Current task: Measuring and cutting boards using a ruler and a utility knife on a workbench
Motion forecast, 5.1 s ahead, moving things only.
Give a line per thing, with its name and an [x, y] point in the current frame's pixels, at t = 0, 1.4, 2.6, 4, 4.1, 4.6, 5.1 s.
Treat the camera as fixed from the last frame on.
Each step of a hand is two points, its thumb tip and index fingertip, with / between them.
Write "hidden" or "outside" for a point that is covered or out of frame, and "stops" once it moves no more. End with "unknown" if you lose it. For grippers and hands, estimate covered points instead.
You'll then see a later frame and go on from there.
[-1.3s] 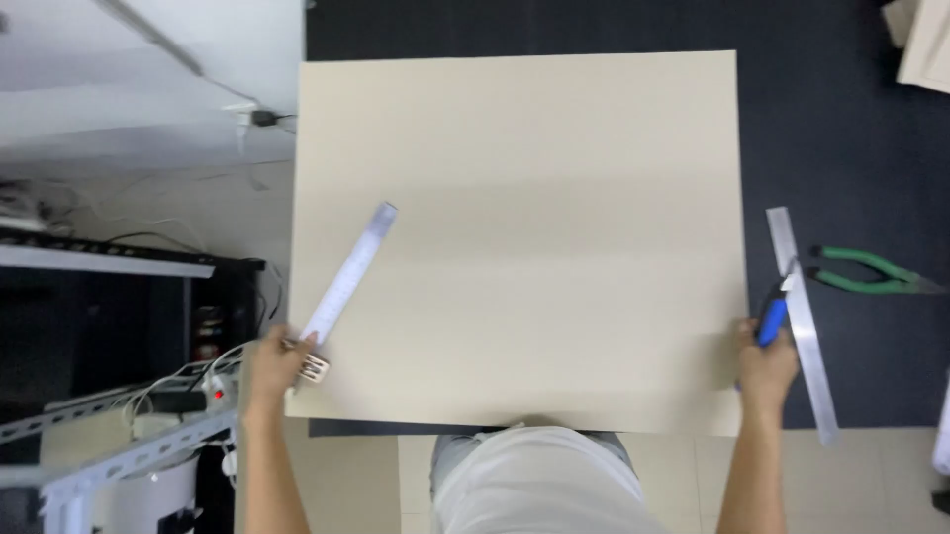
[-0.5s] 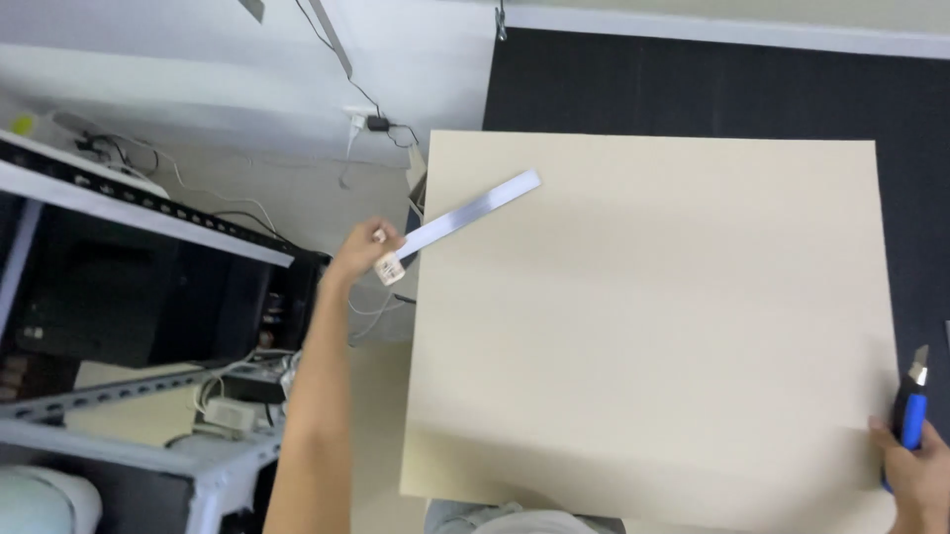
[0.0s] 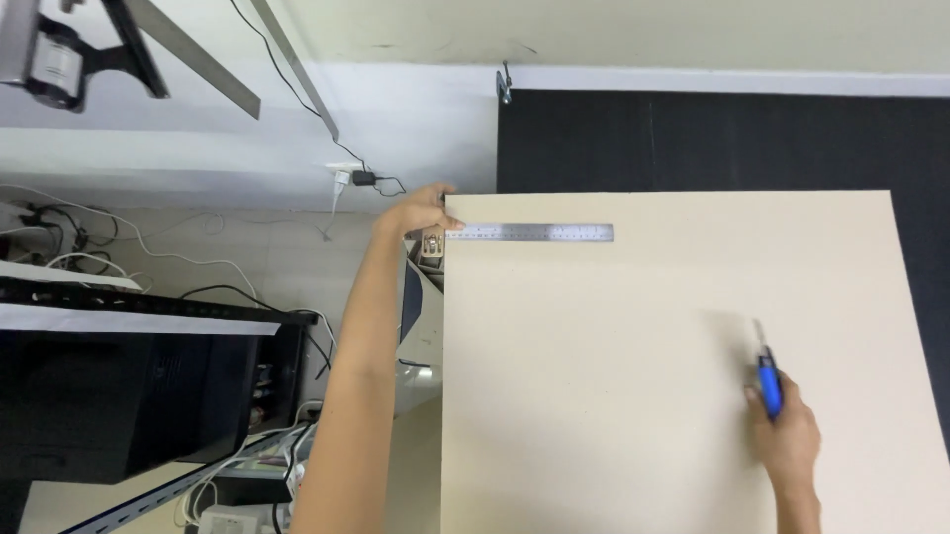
large beige board: [683, 378] [683, 378] [683, 378] [666, 368] [669, 372] [671, 323] [665, 339]
steel ruler with brass stop: [515, 233] [519, 229] [527, 376] [516, 417] [521, 463] [526, 425] [524, 478]
blue utility knife: [767, 378] [628, 269] [703, 465] outside outside [824, 511] [806, 515]
left hand: [460, 230]/[454, 191] [479, 227]/[455, 197] [481, 384]/[452, 325] [468, 443]/[437, 381] [473, 491]/[439, 419] [473, 442]/[452, 375] [476, 487]/[450, 413]
right hand: [753, 392]/[776, 374] [629, 297]/[628, 256] [699, 502]/[721, 465] outside outside [770, 516]/[794, 521] [763, 518]/[787, 527]

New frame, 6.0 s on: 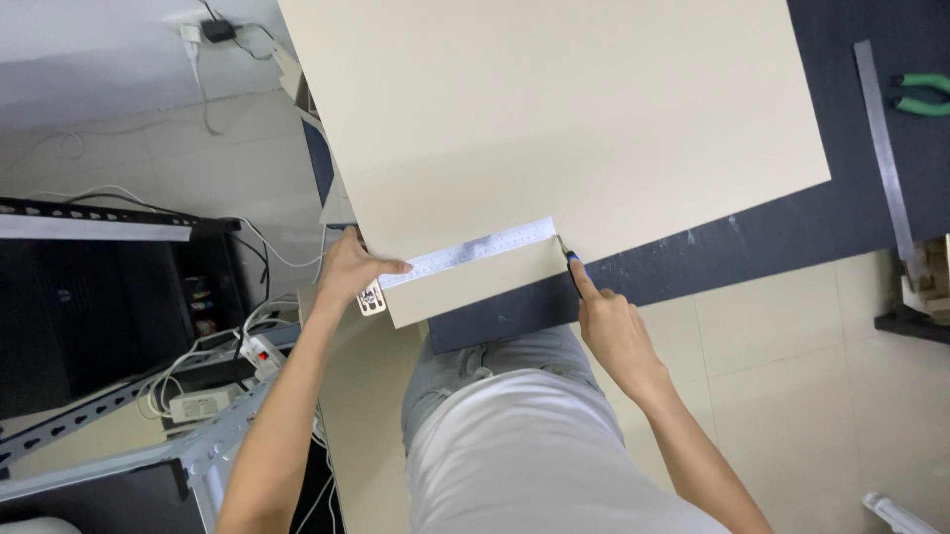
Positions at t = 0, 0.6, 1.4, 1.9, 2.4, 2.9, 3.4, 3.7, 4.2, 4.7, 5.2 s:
large beige board: [552, 82] [552, 82] [546, 60] [532, 66] [552, 75] [598, 54] [600, 44] [600, 44] [582, 30] [590, 20] [590, 20]
steel ruler with brass stop: [457, 257] [388, 155] [726, 171] [870, 123] stops
long steel ruler: hidden outside outside outside outside outside [559, 84] [529, 64] [521, 19] outside outside
blue utility knife: [573, 267] [574, 291] [797, 277] outside outside [949, 226] [654, 184] [636, 160] [752, 77] [599, 66] [590, 63]
left hand: [407, 268]/[371, 243] [379, 239]/[382, 231] [390, 231]/[344, 201] [390, 249]/[351, 219] [400, 268]/[363, 250] [496, 278]/[452, 260] [503, 252]/[466, 219] [546, 151]/[511, 85] [538, 81]/outside [542, 60]/outside [542, 61]/outside
right hand: [589, 307]/[574, 268] [546, 322]/[541, 295] [738, 274]/[763, 268] [918, 225]/[942, 219] outside [880, 226]/[937, 205] [635, 219]/[647, 197] [624, 195]/[619, 178] [720, 94]/[732, 84] [601, 89]/[604, 56] [605, 87]/[593, 53]

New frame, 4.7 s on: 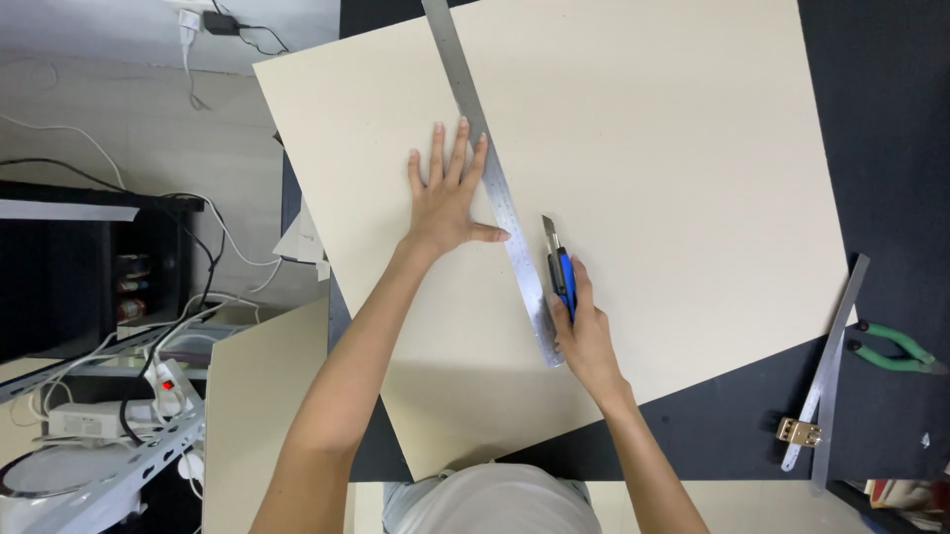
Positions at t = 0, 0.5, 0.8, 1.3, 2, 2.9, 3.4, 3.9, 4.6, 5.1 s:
left hand: [510, 240]/[485, 138] [510, 241]/[486, 139] [512, 241]/[483, 139] [522, 235]/[490, 129] [525, 235]/[494, 125] [521, 238]/[516, 137] [522, 237]/[516, 136] [522, 237]/[515, 137] stops
right hand: [555, 302]/[571, 262] [559, 305]/[559, 262] [567, 301]/[560, 259] [569, 315]/[553, 264] stops

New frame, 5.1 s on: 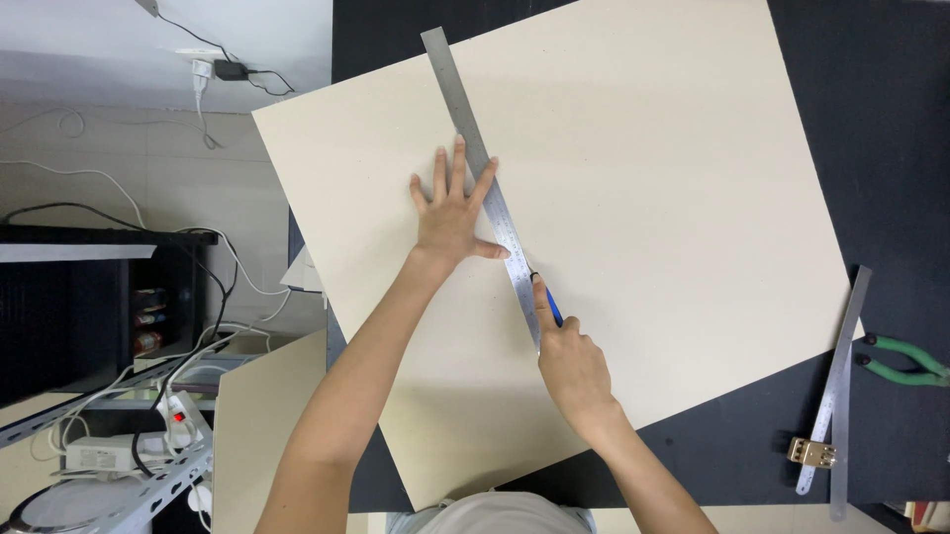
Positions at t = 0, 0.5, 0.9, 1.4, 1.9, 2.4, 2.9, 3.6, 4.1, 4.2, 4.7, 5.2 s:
blue utility knife: [551, 303] [552, 304] [553, 271] [461, 77] [479, 137] [531, 185] [554, 242] [461, 76] [515, 223] [542, 297] [498, 111] [465, 89]
left hand: [508, 258]/[494, 161] [507, 259]/[473, 158] [505, 259]/[470, 158] [503, 260]/[471, 153] [502, 257]/[469, 157] [502, 264]/[471, 163] [503, 263]/[468, 155] stops
right hand: [558, 338]/[543, 288] [558, 339]/[543, 287] [573, 306]/[556, 259] [473, 109]/[469, 62] [485, 165]/[472, 126] [547, 198]/[545, 180] [566, 277]/[559, 231] [472, 114]/[468, 69] [530, 266]/[511, 216] [560, 345]/[542, 295] [517, 121]/[511, 119] [489, 112]/[469, 89]

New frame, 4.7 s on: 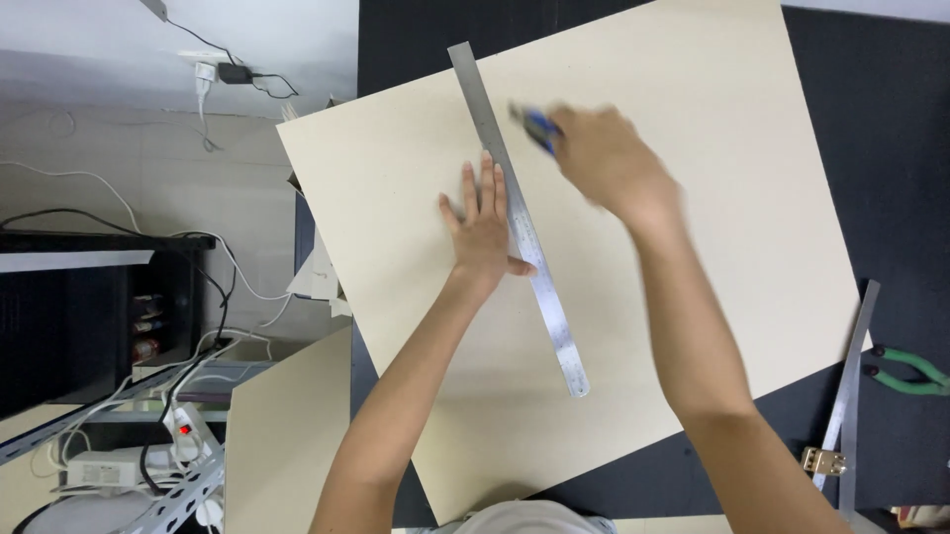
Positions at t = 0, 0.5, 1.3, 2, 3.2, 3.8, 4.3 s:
long steel ruler: [520, 221] [520, 221] [520, 221] [520, 221] [565, 349] stops
blue utility knife: [540, 131] [504, 107] [493, 85] [625, 360] [646, 495] [641, 491] [638, 487]
left hand: [530, 277]/[498, 172] [529, 277]/[498, 169] [528, 275]/[494, 167] [534, 288]/[503, 183] [577, 419]/[549, 318] [586, 412]/[549, 312] [585, 410]/[550, 311]
right hand: [561, 142]/[552, 138] [529, 131]/[507, 106] [502, 116]/[503, 74] [640, 388]/[629, 351] outside/[642, 493] outside/[642, 494] outside/[642, 492]

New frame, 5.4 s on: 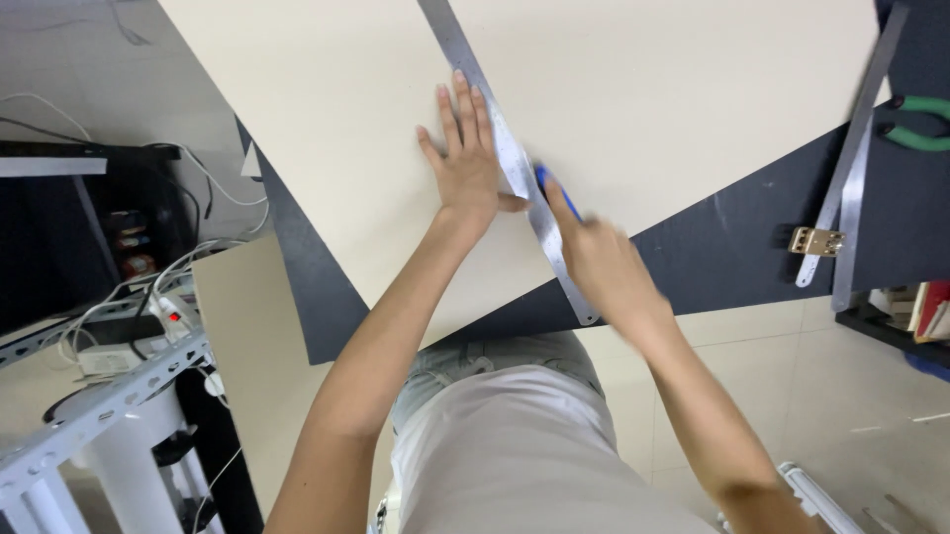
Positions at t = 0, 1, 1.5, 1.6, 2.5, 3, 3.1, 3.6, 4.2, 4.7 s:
large beige board: [527, 96] [527, 96] [527, 96] [527, 96] [635, 12] outside outside outside outside outside
narrow beige board strip: hidden hidden hidden hidden [355, 120] [363, 112] [367, 119] [266, 100] [368, 167] [465, 242]
steel ruler with brass stop: [851, 145] [851, 145] [851, 145] [851, 145] [851, 145] [851, 145] [851, 145] [851, 145] [851, 145] [832, 158]
blue utility knife: [552, 190] [585, 258] [512, 86] [493, 90] [738, 195] [749, 161] [759, 171] [850, 160] outside [877, 238]
left hand: [529, 209]/[474, 90] [528, 208]/[472, 91] [528, 207]/[472, 91] [526, 209]/[471, 91] [507, 236]/[457, 149] [373, 243]/[320, 231] [347, 231]/[308, 227] [285, 224]/[275, 223] [414, 275]/[401, 285] [542, 317]/[538, 312]
right hand: [589, 242]/[546, 177] [618, 302]/[579, 246] [532, 133]/[521, 74] [520, 133]/[503, 77] [700, 203]/[706, 205] [680, 163]/[723, 134] [687, 174]/[728, 142] [762, 178]/[820, 122] outside [815, 271]/[828, 271]

